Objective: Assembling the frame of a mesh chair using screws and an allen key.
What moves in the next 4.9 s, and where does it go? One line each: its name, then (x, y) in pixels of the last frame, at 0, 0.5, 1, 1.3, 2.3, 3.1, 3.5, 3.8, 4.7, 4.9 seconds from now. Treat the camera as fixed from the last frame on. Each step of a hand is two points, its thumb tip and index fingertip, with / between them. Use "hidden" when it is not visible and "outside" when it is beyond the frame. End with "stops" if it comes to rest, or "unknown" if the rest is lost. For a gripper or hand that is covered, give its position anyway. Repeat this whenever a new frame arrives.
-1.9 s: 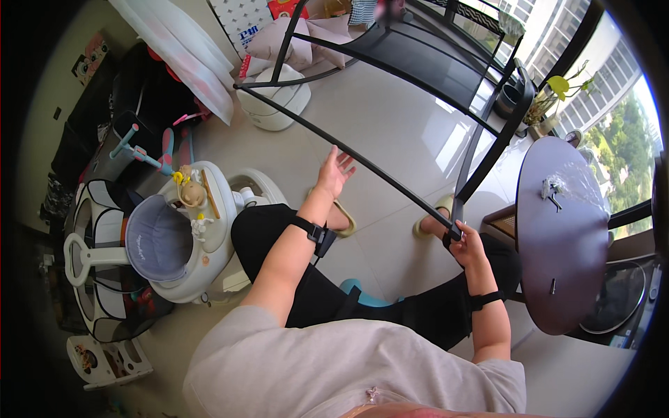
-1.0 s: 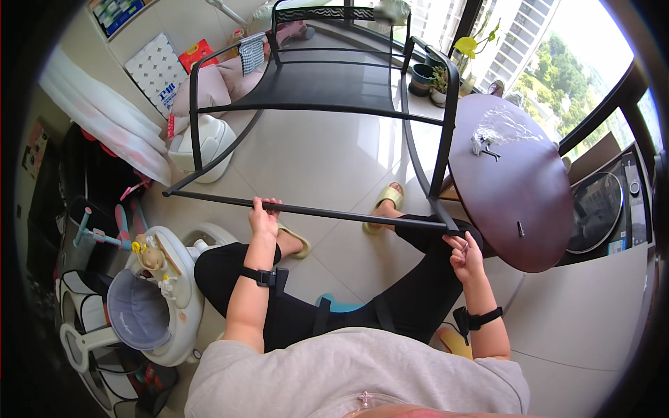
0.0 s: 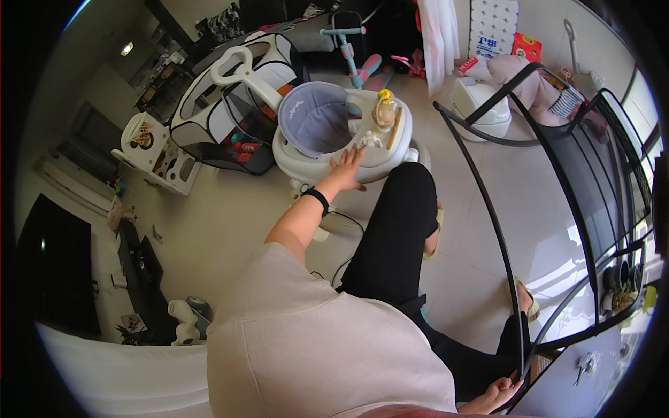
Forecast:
black mesh chair frame: (580, 193) (584, 192) (590, 195) (588, 200) (589, 199) (579, 184) (580, 186) (567, 189) (562, 171) (561, 171)
black metal crossbar: (495, 225) (488, 225) (491, 245) (478, 251) (497, 251) (487, 261) (487, 260) (477, 267) (471, 267) (470, 262)
white and grey baby walker: (343, 131) (322, 122) (301, 131) (299, 133) (306, 128) stops
left hand: (368, 189)/(376, 147) (311, 181)/(317, 149) (312, 174)/(318, 147) (325, 170)/(335, 146) (456, 129)/(458, 133) (435, 147)/(436, 151) (421, 137)/(424, 141) (422, 157)/(424, 161) (429, 183)/(431, 188) (429, 190)/(432, 190)
right hand: (525, 378)/(520, 372) (518, 291)/(514, 293) (514, 366)/(510, 362) (512, 388)/(511, 380) (531, 374)/(524, 379) (541, 375)/(536, 378) (541, 372)/(537, 375) (537, 381)/(534, 379) (530, 298)/(520, 292) (498, 222)/(478, 218)

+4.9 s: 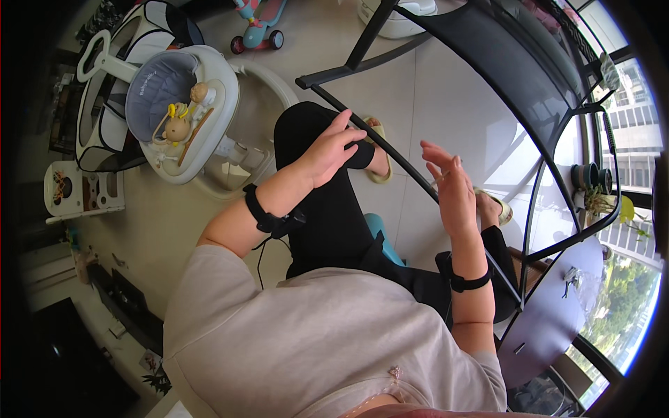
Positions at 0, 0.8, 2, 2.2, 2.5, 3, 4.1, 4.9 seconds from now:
black mesh chair frame: (517, 71) (501, 61) stops
black metal crossbar: (426, 187) (407, 172) stops
allen key: hidden (284, 59) (298, 65) (297, 77) (294, 80) (293, 70) (295, 79) (297, 79)
left hand: (355, 127)/(358, 122) (283, 65)/(286, 62) (299, 70)/(298, 67) (305, 58)/(297, 69) (304, 56)/(297, 71) (299, 59)/(288, 85) (305, 57)/(307, 70) (313, 55)/(306, 70)
right hand: (458, 158)/(428, 152) (418, 137)/(419, 129) (424, 141)/(420, 136) (423, 141)/(418, 136) (422, 142)/(416, 136) (420, 142)/(413, 137) (424, 141)/(414, 141) (392, 159)/(396, 163)

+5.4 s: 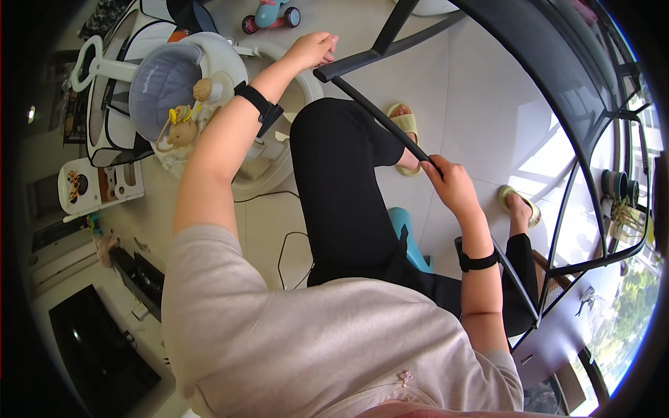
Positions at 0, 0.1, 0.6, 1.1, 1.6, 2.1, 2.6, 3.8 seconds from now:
black mesh chair frame: (554, 63) (556, 63) (555, 67) (560, 74) (555, 71) (556, 65) (555, 63) (563, 79)
allen key: hidden hidden hidden (316, 65) (316, 68) hidden hidden (328, 58)
left hand: (337, 38)/(330, 52) (335, 35)/(331, 50) (338, 41)/(331, 54) (313, 30)/(313, 52) (308, 39)/(314, 52) (329, 37)/(337, 47) (340, 41)/(346, 45) (333, 51)/(336, 52)

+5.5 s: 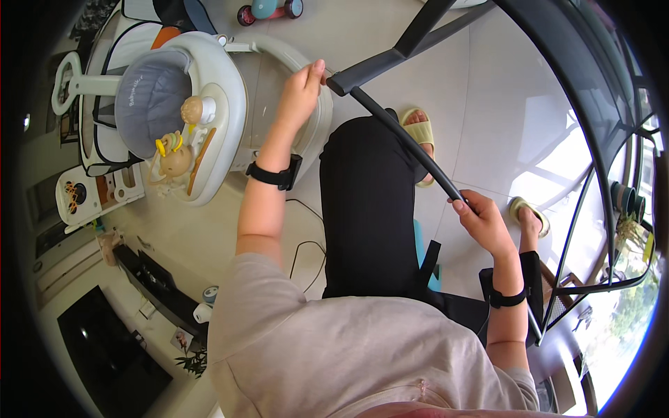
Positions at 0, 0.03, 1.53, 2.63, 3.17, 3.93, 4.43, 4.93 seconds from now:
black mesh chair frame: (580, 68) (582, 70) (603, 109) (600, 100) (595, 95) (596, 98) (600, 99) (601, 104)
left hand: (318, 63)/(322, 83) (317, 63)/(322, 80) (316, 63)/(325, 72) (312, 75)/(313, 89) (343, 52)/(345, 59) (320, 59)/(326, 61) (342, 54)/(351, 59) (319, 61)/(325, 63)

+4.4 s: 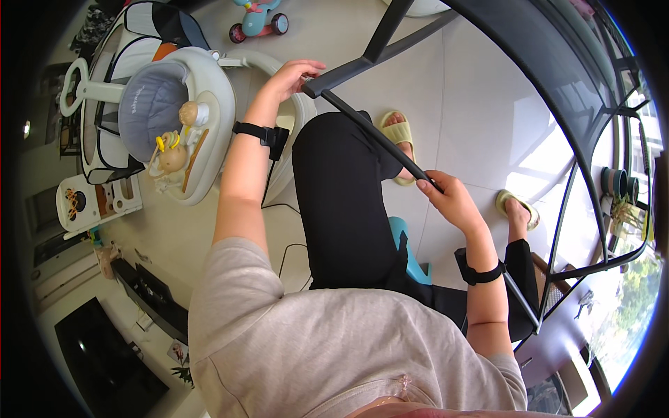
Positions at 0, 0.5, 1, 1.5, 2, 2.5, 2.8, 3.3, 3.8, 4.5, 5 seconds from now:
black mesh chair frame: (556, 65) (558, 69) (558, 70) (558, 70) (559, 68) (558, 68) (555, 66) (555, 67) (555, 68) (555, 68) (567, 78)
allen key: (307, 77) (300, 75) (305, 77) (295, 74) (305, 78) (301, 78) (296, 74) (307, 76) (305, 78) (302, 79) (296, 63)
dark metal screw: (307, 78) (306, 79) (305, 78) (304, 78) (305, 79) (305, 79) (305, 78) (306, 78) (305, 79) (304, 80) (312, 63)
left hand: (315, 63)/(324, 68) (293, 70)/(299, 72) (311, 64)/(322, 71) (289, 77)/(295, 77) (314, 62)/(322, 64) (298, 73)/(306, 93) (286, 64)/(297, 71) (314, 54)/(325, 53) (309, 63)/(328, 62) (299, 64)/(299, 76) (271, 44)/(289, 56)

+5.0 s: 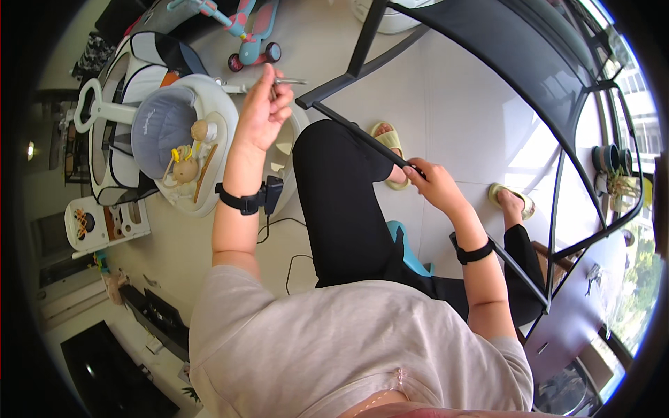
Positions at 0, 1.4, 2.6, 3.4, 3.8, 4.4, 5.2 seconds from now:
black mesh chair frame: (523, 57) (602, 148) (602, 148) (556, 93) (550, 72) (538, 55) (551, 52)
black metal crossbar: (429, 180) (479, 227) (479, 227) (457, 199) (453, 187) (447, 180) (465, 169)
allen key: (284, 82) (503, 245) (562, 312) (552, 332) stops
dark metal screw: (298, 83) (542, 331) (542, 338) stops
left hand: (264, 69)/(279, 78) (492, 213)/(495, 217) (463, 222)/(490, 196) (446, 197)/(437, 188) (388, 108)/(377, 81) (302, 73)/(311, 87) (301, 50)/(312, 62)
right hand: (406, 168)/(410, 168) (543, 332)/(540, 334) (560, 311)/(560, 308) (493, 254)/(509, 239) (459, 198)/(463, 196) (449, 188)/(455, 190) (459, 171)/(471, 176)

